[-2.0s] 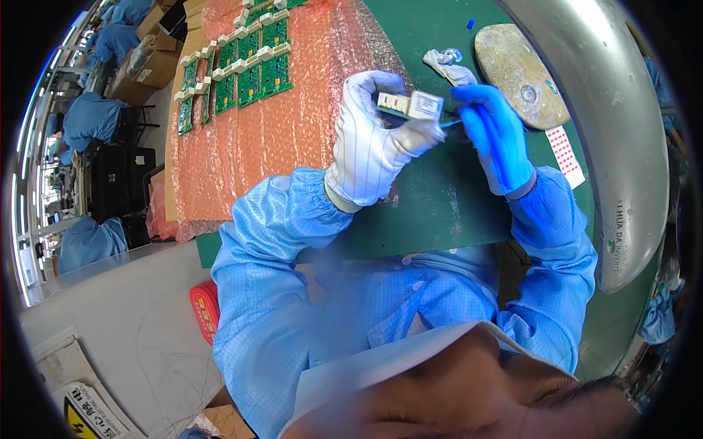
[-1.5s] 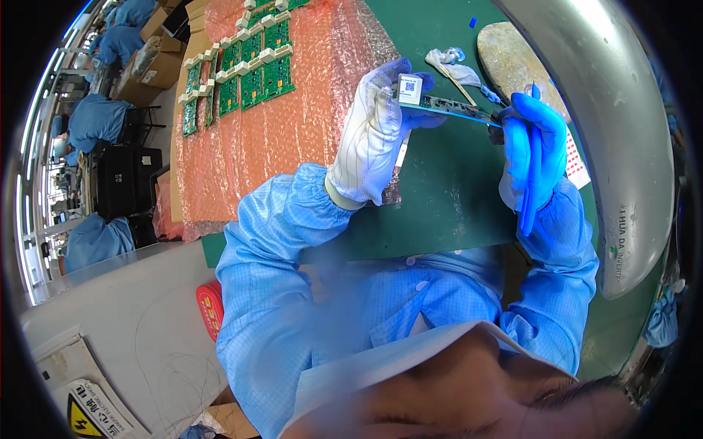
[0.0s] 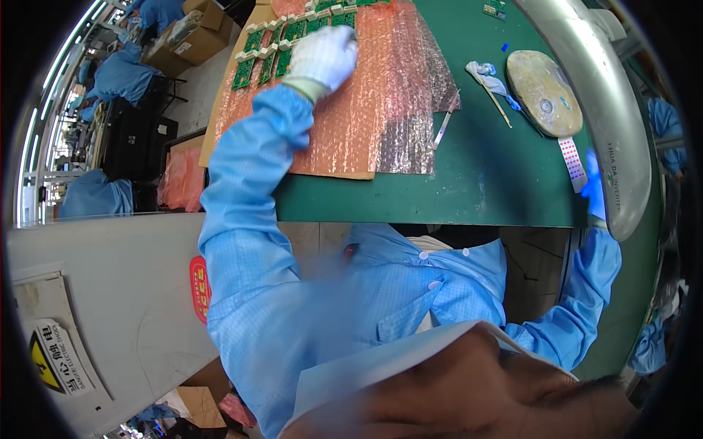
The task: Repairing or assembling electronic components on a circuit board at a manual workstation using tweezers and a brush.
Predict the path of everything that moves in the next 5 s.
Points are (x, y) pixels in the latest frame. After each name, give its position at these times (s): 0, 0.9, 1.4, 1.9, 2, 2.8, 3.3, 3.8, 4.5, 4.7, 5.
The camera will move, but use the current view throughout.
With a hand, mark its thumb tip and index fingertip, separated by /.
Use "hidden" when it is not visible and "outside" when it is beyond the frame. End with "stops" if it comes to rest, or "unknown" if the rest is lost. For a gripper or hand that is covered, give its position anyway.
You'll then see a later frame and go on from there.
green circuit board with white connector: hidden (438, 86) (475, 67) (493, 93) (509, 88) (468, 36) (470, 45) (482, 56) (483, 54) (474, 46) (503, 75)
green circuit board with white connector: hidden hidden hidden (416, 82) (430, 81) (446, 70) stops
blue pen: hidden (503, 127) (480, 111) (540, 124) (556, 122) (524, 139) (493, 217) (487, 234) (517, 164) (529, 158) (550, 151)
metal tweezers: (443, 128) (443, 128) (443, 128) (443, 128) (443, 128) (443, 128) (478, 145) (470, 165) (519, 108) (512, 101) (533, 104)
left hand: (353, 42)/(347, 35) (430, 65)/(418, 67) (459, 59)/(424, 57) (425, 57)/(417, 50) (442, 51)/(437, 35) (421, 26)/(451, 34) (427, 31)/(453, 34) (431, 34)/(465, 46) (419, 29)/(470, 50) (426, 28)/(464, 40) (480, 70)/(489, 72)
right hand: (575, 153)/(579, 151) (476, 92)/(490, 90) (477, 83)/(481, 78) (516, 92)/(516, 77) (529, 95)/(527, 78) (499, 103)/(503, 89) (475, 208)/(476, 175) (476, 233)/(477, 202) (483, 127)/(490, 116) (502, 118)/(502, 109) (532, 112)/(538, 96)

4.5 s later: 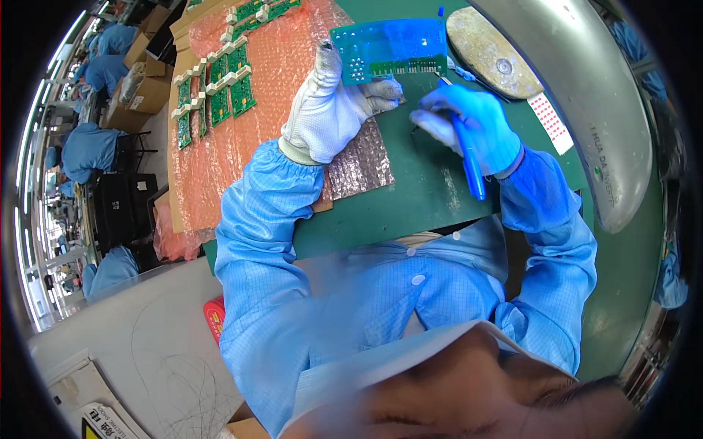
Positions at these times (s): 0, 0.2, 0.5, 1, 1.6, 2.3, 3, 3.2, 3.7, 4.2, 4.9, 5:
green circuit board with white connector: (389, 49) (378, 45) (418, 70) (432, 84) (429, 88) (430, 89) (419, 76) (420, 78) (408, 69) (395, 58) (385, 56) (383, 55)
blue pen: (466, 151) (479, 140) (492, 137) (502, 136) (502, 140) (495, 142) (504, 139) (505, 143) (523, 143) (517, 133) (439, 129) (438, 131)
metal tweezers: (453, 90) (444, 83) (460, 89) (475, 95) (480, 102) (477, 100) (486, 100) (484, 103) (482, 91) (496, 85) (418, 117) (415, 123)
left hand: (311, 48)/(380, 44) (318, 44)/(372, 34) (389, 70)/(410, 59) (412, 88)/(425, 79) (422, 110)/(407, 89) (414, 97)/(409, 85) (412, 93)/(404, 79) (407, 95)/(394, 75) (401, 96)/(385, 66) (386, 87)/(382, 60) (313, 65)/(370, 47) (310, 61)/(370, 47)
right hand: (418, 123)/(424, 107) (439, 104)/(436, 94) (465, 95)/(464, 77) (480, 115)/(477, 92) (482, 92)/(455, 80) (453, 107)/(461, 91) (486, 85)/(445, 78) (476, 84)/(443, 88) (482, 82)/(457, 65) (499, 102)/(498, 83) (425, 114)/(421, 104) (423, 114)/(420, 104)

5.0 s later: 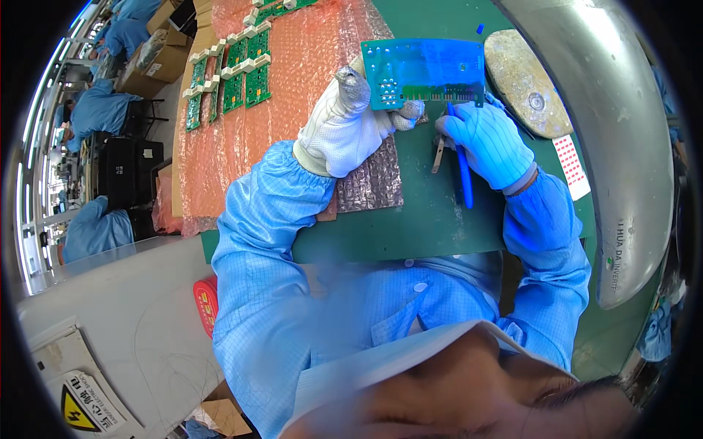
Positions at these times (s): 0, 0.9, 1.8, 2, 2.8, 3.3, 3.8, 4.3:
green circuit board with white connector: (423, 74) (434, 83) (447, 104) (452, 116) (448, 120) (452, 128) (456, 93) (452, 110)
blue pen: (461, 157) (565, 164) (536, 180) (518, 181) (538, 161) (537, 115) (548, 117) (555, 164)
metal tweezers: (440, 148) (439, 114) stops
left hand: (341, 70)/(408, 59) (364, 70)/(418, 71) (432, 122)/(427, 84) (434, 135)/(445, 104) (432, 139)/(444, 99) (435, 156)/(454, 137) (422, 132)/(411, 64) (430, 120)/(408, 72)
right hand: (449, 136)/(448, 126) (548, 117)/(533, 90) (510, 157)/(499, 141) (488, 167)/(483, 148) (497, 149)/(483, 131) (513, 96)/(493, 83) (521, 107)/(515, 78) (549, 129)/(533, 103)

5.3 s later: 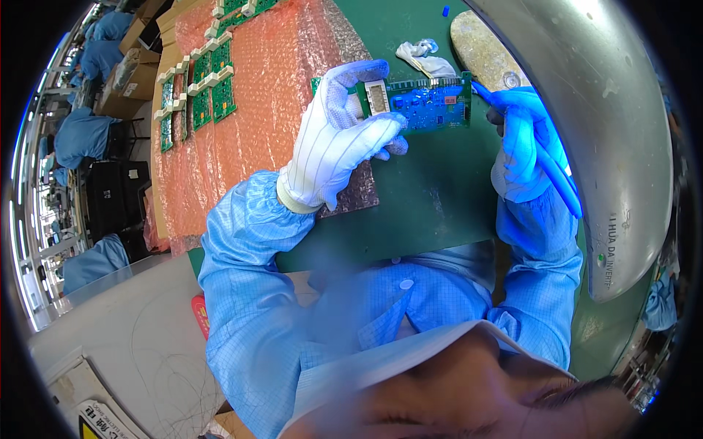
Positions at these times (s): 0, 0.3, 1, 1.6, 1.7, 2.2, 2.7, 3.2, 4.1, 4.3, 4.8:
green circuit board with white connector: (417, 104) (415, 122) (409, 154) (408, 154) (408, 155) (408, 153) (396, 82) (428, 123) (404, 88) (403, 88) hidden
blue pen: (534, 148) (532, 147) (502, 157) (500, 157) (500, 157) (516, 156) (509, 112) (499, 118) (511, 115) (508, 111) hidden
right hand: (512, 102)/(501, 98) (511, 102)/(499, 99) (468, 145)/(459, 139) (469, 144)/(462, 141) (468, 144)/(461, 141) (484, 138)/(472, 131) (458, 96)/(459, 68) (464, 100)/(468, 77) (470, 104)/(474, 73) (472, 101)/(469, 69) (602, 183)/(599, 162)

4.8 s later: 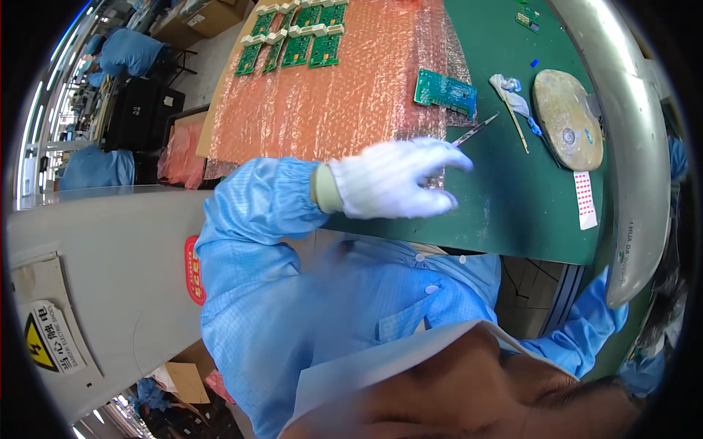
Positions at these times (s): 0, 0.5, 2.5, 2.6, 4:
green circuit board with white connector: (445, 93) (443, 91) (497, 109) stops
left hand: (444, 207)/(467, 166) (425, 101)/(423, 56) (473, 138)/(469, 62) (473, 138)/(467, 62) (454, 128)/(467, 57)
right hand: (616, 246)/(618, 228) (591, 301)/(599, 286) unknown

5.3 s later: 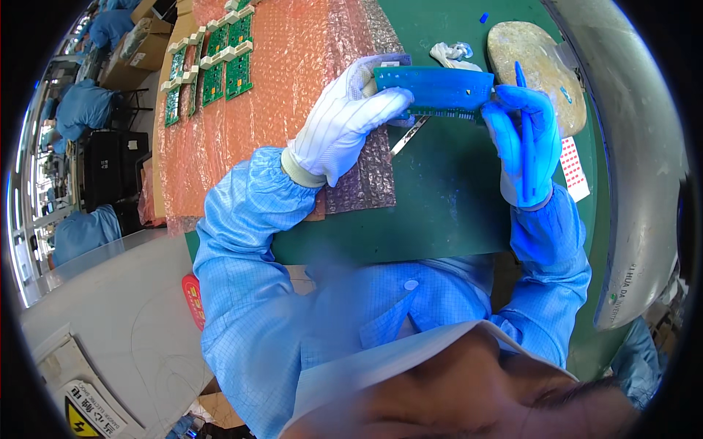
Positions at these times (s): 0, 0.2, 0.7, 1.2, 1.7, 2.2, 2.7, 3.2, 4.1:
green circuit board with white connector: (434, 91) (429, 95) (447, 122) (435, 120) (444, 144) (455, 96) (447, 91) (454, 109) (389, 51)
blue pen: (526, 132) (550, 162) (511, 186) (550, 146) (531, 123) (545, 122) (552, 131) (559, 166) (523, 126)
left hand: (405, 99)/(402, 60) (418, 114)/(414, 68) (431, 142)/(443, 106) (418, 139)/(439, 99) (417, 163)/(445, 126) (426, 143)/(399, 62) (411, 124)/(396, 58) (414, 144)/(409, 69) (344, 89)/(326, 28)
right hand: (490, 111)/(497, 88) (545, 145)/(519, 99) (482, 166)/(480, 156) (541, 110)/(516, 92) (512, 93)/(487, 86) (518, 98)/(508, 75) (524, 103)/(515, 77) (553, 129)/(535, 113) (488, 102)/(488, 86)

